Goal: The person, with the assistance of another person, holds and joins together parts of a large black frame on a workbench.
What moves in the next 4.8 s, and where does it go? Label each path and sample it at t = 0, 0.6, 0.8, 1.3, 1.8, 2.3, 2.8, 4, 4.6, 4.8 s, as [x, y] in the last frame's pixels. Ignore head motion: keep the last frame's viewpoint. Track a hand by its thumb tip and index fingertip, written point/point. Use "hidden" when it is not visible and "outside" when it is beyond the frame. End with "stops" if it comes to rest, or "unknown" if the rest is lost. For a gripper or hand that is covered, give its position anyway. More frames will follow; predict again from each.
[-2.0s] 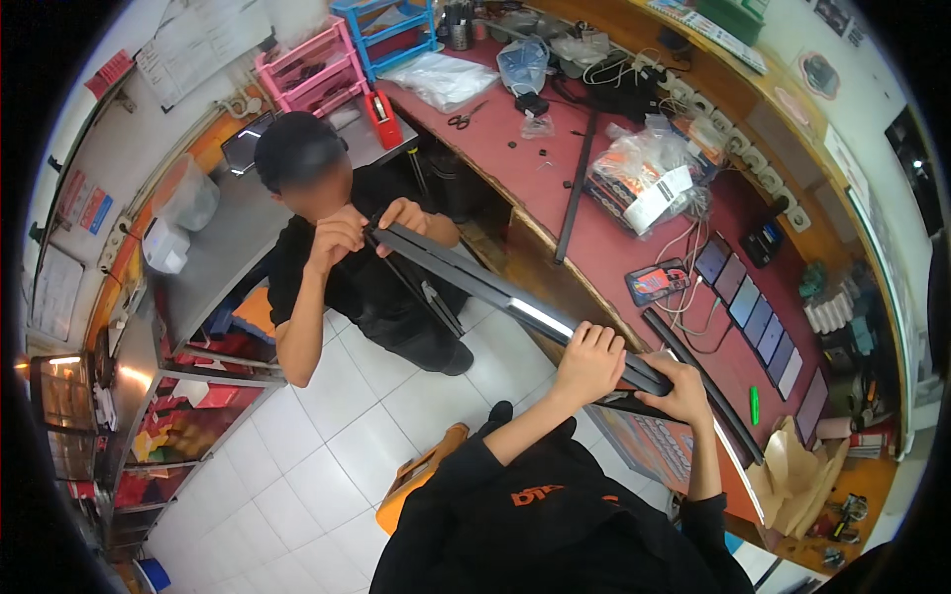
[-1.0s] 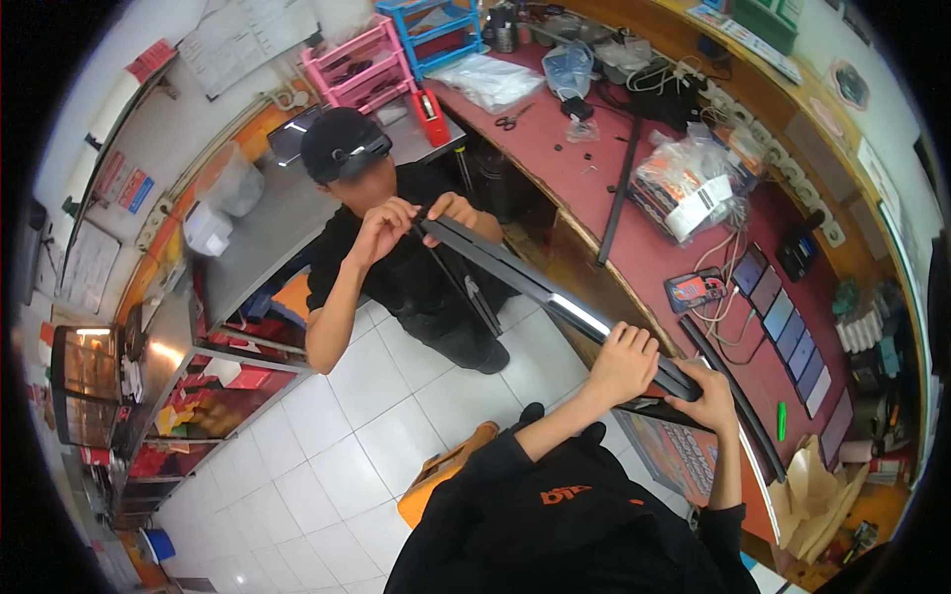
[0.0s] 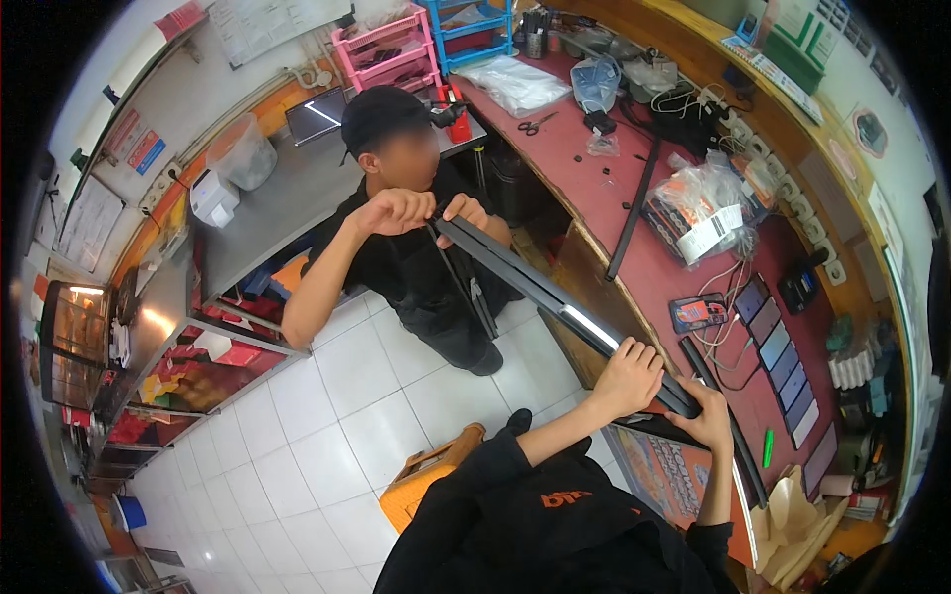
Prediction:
large black metal frame: [568, 312] [572, 313] [574, 311] [579, 309] [571, 314] [564, 319] [570, 323] [598, 351] stops
left hand: [660, 374]/[653, 366] [663, 374]/[657, 364] [665, 372]/[657, 363] [667, 374]/[660, 363] [664, 375]/[657, 366] [658, 378]/[649, 371] [645, 374]/[642, 365] [634, 374]/[632, 364] stops
right hand: [669, 418]/[678, 378] [673, 419]/[681, 381] [673, 418]/[681, 379] [676, 418]/[686, 379] [672, 418]/[682, 380] [665, 421]/[674, 382] [657, 420]/[665, 381] [740, 414]/[755, 398] [716, 439]/[731, 422] [717, 441]/[729, 424]

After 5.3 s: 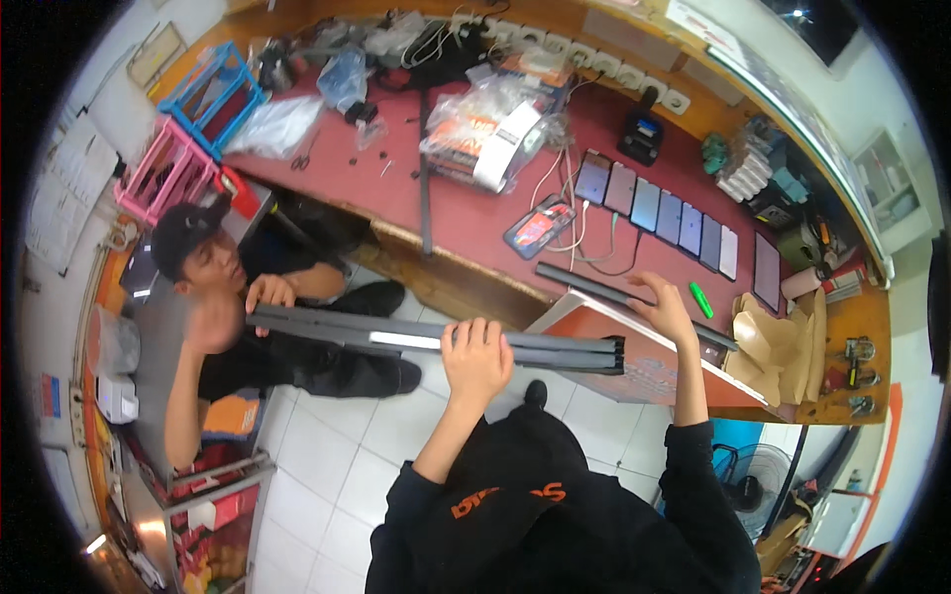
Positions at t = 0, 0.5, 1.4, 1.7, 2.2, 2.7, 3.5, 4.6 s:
large black metal frame: [431, 342] [422, 337] [419, 334] [427, 331] [429, 340] [425, 343] [423, 332] [422, 319]
right hand: [630, 306]/[631, 281] [578, 312]/[578, 300] [578, 314]/[579, 303] [582, 314]/[583, 303] [572, 316]/[567, 311] [569, 318]/[564, 311] [587, 318]/[586, 313] [586, 309]/[586, 304]

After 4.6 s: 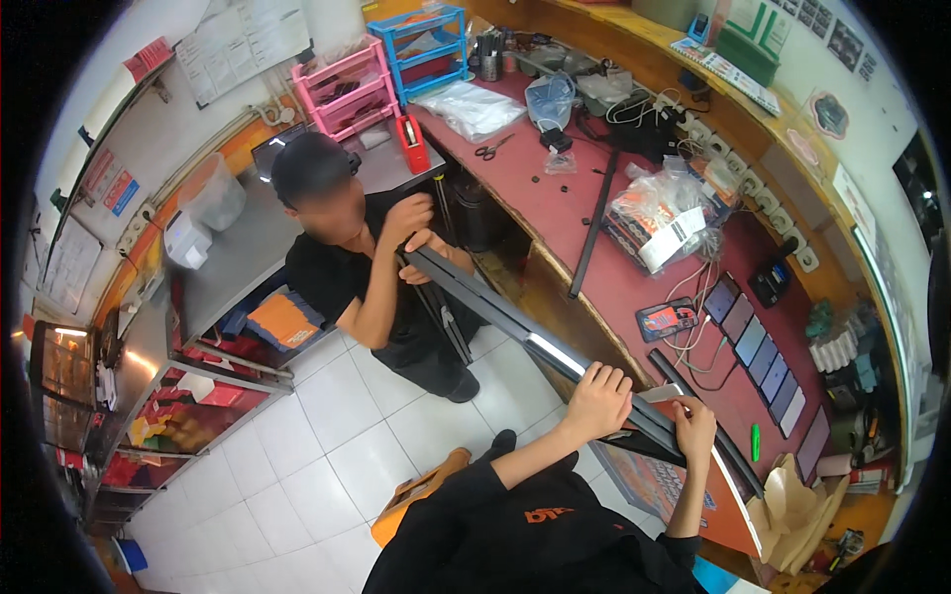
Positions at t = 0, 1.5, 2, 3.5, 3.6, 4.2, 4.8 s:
large black metal frame: [544, 346] [545, 359] [553, 367] [565, 387] [564, 387] [554, 397] [554, 398]
left hand: [629, 396]/[623, 388] [627, 399]/[620, 392] [609, 396]/[605, 387] [595, 406]/[585, 400] [595, 407]/[585, 401] [589, 419]/[578, 412] unknown
right hand: [676, 404]/[677, 400] [675, 402]/[678, 393] [665, 406]/[664, 400] [709, 510]/[709, 495] [708, 511]/[709, 495] [697, 377]/[695, 362] [669, 347]/[670, 332]

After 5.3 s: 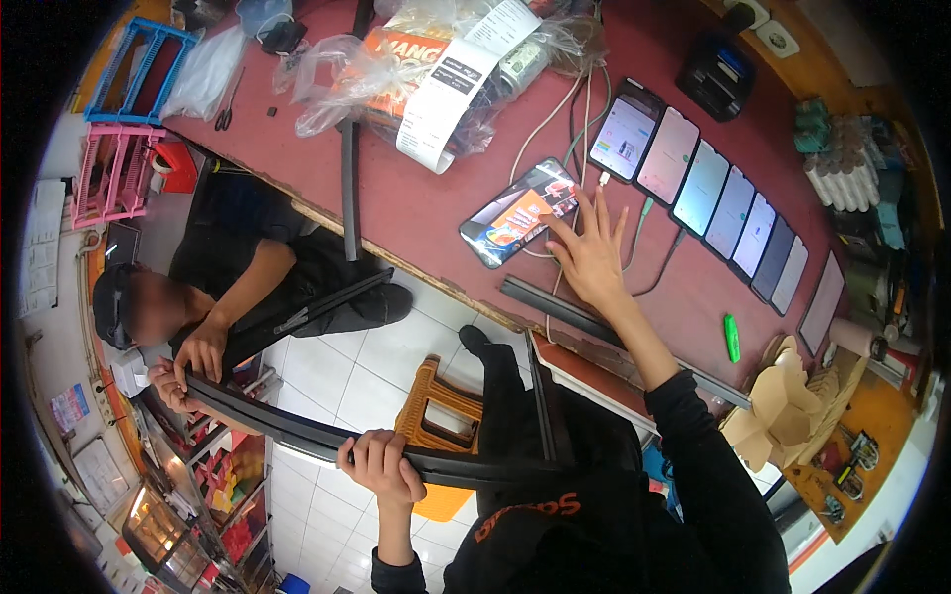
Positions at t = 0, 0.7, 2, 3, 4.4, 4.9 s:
large black metal frame: [357, 448] [356, 447] [356, 446] [357, 447] [360, 438] [337, 398]
left hand: [407, 456]/[400, 441] [404, 455]/[398, 439] [404, 453]/[399, 438] [410, 457]/[403, 440] [410, 443]/[407, 424] [434, 409]/[426, 397]
right hand: [551, 244]/[545, 217] [552, 243]/[546, 222] [569, 254]/[536, 228] [569, 261]/[541, 221] [555, 480]/[534, 451] [524, 451]/[535, 425]

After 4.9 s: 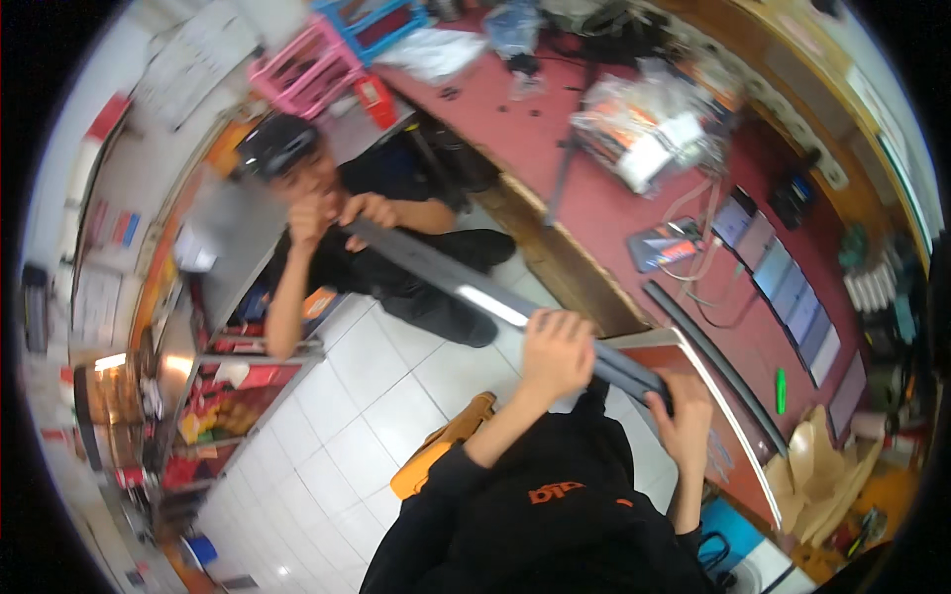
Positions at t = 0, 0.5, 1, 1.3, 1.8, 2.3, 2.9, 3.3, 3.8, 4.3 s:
large black metal frame: [502, 309] [512, 277] [518, 268] [519, 270] [521, 272] [521, 280] [525, 275] [523, 274] [524, 284] [523, 289]
left hand: [588, 341]/[586, 329] [609, 326]/[601, 316] [614, 324]/[606, 310] [615, 325]/[607, 312] [614, 327]/[607, 313] [618, 334]/[608, 322] [615, 329]/[609, 318] [614, 328]/[605, 317] [614, 335]/[606, 328] [614, 340]/[607, 332]
right hand: [647, 396]/[661, 374] [674, 369]/[680, 359] [680, 364]/[684, 356] [683, 363]/[685, 356] [681, 366]/[684, 359] [683, 372]/[685, 366] [683, 371]/[685, 365] [684, 368]/[686, 362] [682, 377]/[685, 372] [684, 382]/[686, 377]

